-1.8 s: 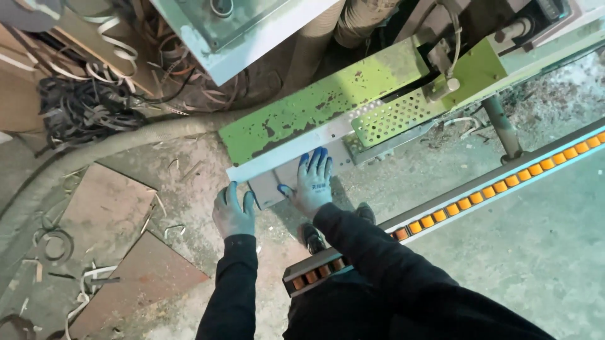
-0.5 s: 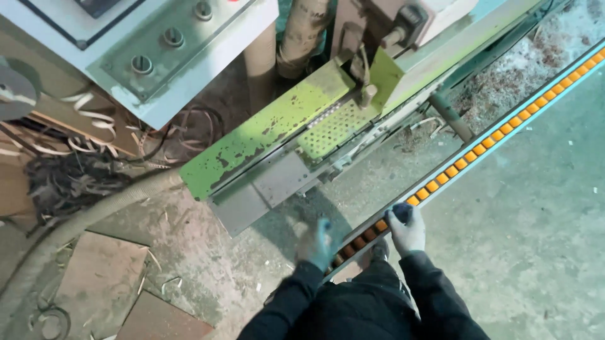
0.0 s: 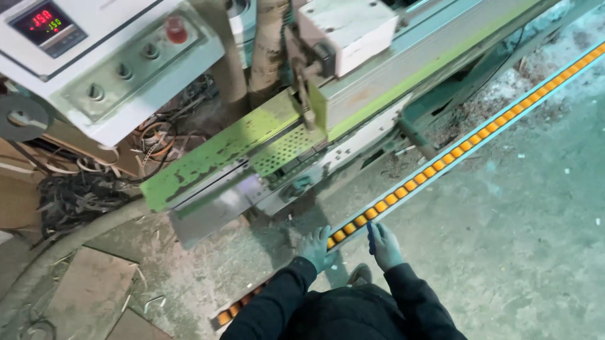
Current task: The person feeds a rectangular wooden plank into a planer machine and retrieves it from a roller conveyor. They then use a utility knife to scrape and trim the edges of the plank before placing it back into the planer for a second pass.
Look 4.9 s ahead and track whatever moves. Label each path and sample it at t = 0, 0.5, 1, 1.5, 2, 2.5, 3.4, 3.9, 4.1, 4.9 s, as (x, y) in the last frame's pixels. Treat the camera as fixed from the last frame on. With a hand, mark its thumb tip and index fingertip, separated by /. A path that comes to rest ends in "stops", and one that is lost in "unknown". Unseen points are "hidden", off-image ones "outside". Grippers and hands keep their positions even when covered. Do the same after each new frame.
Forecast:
left hand: (338, 250)/(328, 224) (371, 228)/(362, 199) (438, 185)/(451, 166) (504, 142)/(521, 119) (564, 94)/(579, 69) outside outside outside outside outside
right hand: (370, 222)/(370, 235) (440, 219)/(442, 210) (480, 167)/(481, 158) (563, 152)/(565, 153) outside outside outside outside outside outside

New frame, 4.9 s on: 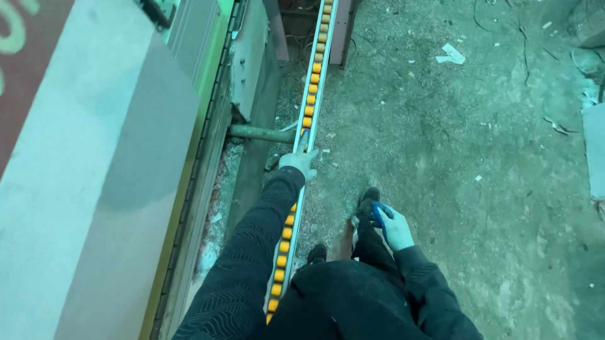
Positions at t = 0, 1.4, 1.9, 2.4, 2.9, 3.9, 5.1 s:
left hand: (316, 173)/(318, 151) outside outside (311, 35)/(301, 49) (295, 55)/(291, 71) stops
right hand: (375, 207)/(374, 202) outside outside outside outside outside outside

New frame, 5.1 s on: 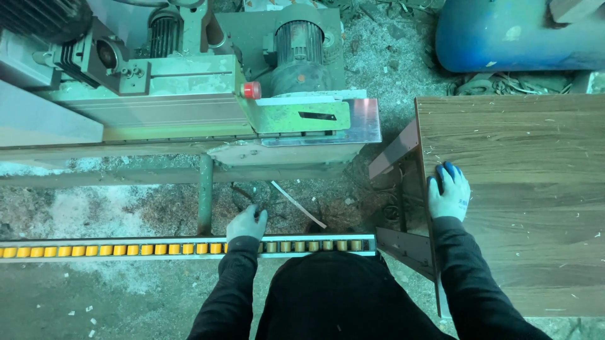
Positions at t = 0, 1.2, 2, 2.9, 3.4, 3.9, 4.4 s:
narrow white laminated plank: hidden (434, 120) (241, 204) (306, 167) (327, 165) (328, 167) (322, 164)
black utility knife blade: (318, 116) (318, 116) (318, 115) (348, 133) (340, 145) (336, 146) (328, 142)
left hand: (266, 212)/(258, 207) (286, 200)/(272, 185) (255, 200)/(227, 177) (323, 186)/(283, 130) (329, 186)/(318, 133) (333, 188)/(322, 136) (325, 185)/(319, 135)
right hand: (431, 178)/(438, 165) (457, 148)/(469, 141) (319, 147)/(316, 107) (368, 150)/(352, 121) (357, 153)/(345, 135) (354, 154)/(343, 140) (357, 147)/(342, 134)

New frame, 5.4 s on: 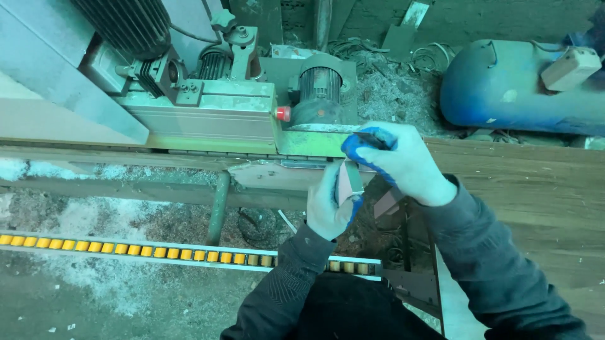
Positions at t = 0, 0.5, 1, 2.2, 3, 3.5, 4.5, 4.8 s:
narrow white laminated plank: (348, 183) (354, 190) (287, 183) (362, 182) (338, 198) (339, 203) (321, 203) (328, 200)
black utility knife blade: (372, 141) (390, 145) (381, 176) hidden (354, 182) (353, 184) (381, 159) (389, 151)
left hand: (354, 208)/(350, 163) (365, 217)/(356, 167) (300, 169)/(287, 154) (354, 222)/(325, 171) (352, 193)/(347, 184) (356, 192)/(341, 176) (329, 196)/(332, 195) (332, 193)/(334, 178)
right hand: (352, 151)/(348, 129) (362, 147)/(365, 148) (375, 177)/(375, 177) (340, 204)/(364, 169) (372, 188)/(374, 179) (373, 192)/(374, 185) (399, 201)/(400, 197) (399, 164)/(406, 169)

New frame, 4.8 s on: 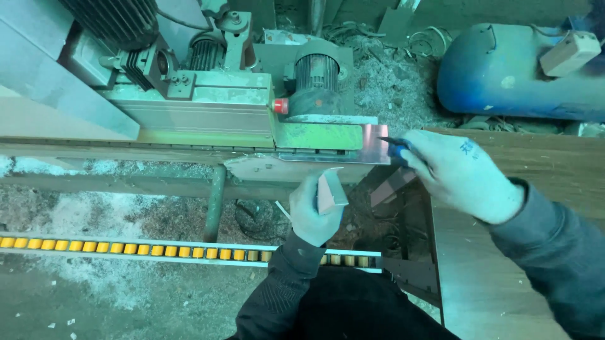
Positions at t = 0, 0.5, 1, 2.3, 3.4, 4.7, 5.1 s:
narrow white laminated plank: (330, 194) (338, 203) (333, 200) (344, 204) (351, 210) (326, 211) (303, 221)
black utility knife blade: (392, 142) (352, 152) (358, 183) (363, 175) (366, 147) (415, 178) (406, 169)
left hand: (334, 186)/(336, 171) (354, 169)/(347, 171) (354, 187)/(346, 169) (366, 210)/(344, 174) (373, 231)/(360, 182) (390, 231)/(374, 183) (377, 200)/(356, 168)
right hand: (404, 155)/(410, 160) (343, 166)/(338, 172) (346, 183)/(339, 176) (378, 190)/(366, 173) (362, 153)/(361, 172) (402, 185)/(393, 175) (422, 176)/(408, 169)

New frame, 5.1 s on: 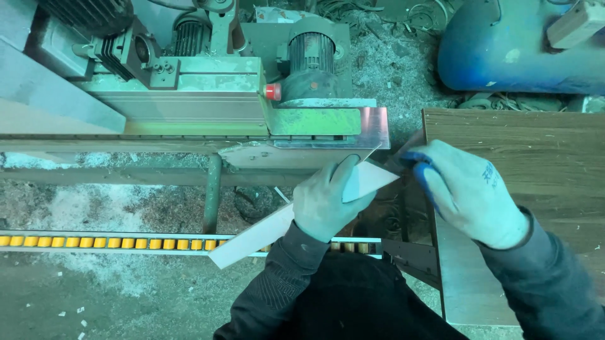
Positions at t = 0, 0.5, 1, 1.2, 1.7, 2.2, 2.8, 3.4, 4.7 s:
narrow white laminated plank: (301, 215) (309, 191) (304, 195) (300, 195) (301, 195) (298, 198) (301, 195) (284, 191) (288, 212)
black utility knife blade: (406, 160) (378, 168) (327, 158) (320, 163) (315, 164) (312, 162) (370, 125) hidden (338, 132)
left hand: (376, 191)/(354, 158) (324, 170)/(334, 149) (316, 165)/(315, 150) (313, 169)/(313, 153) (322, 177)/(314, 159) (322, 174)/(310, 156) (330, 172)/(301, 150) (293, 172)/(275, 172) (299, 129)/(309, 133)
right hand: (423, 167)/(408, 159) (392, 184)/(372, 157) (337, 175)/(339, 152) (330, 180)/(334, 151) (324, 179)/(331, 153) (317, 174)/(323, 149) (366, 132)/(349, 122) (339, 164)/(326, 167) (348, 137)/(327, 134)

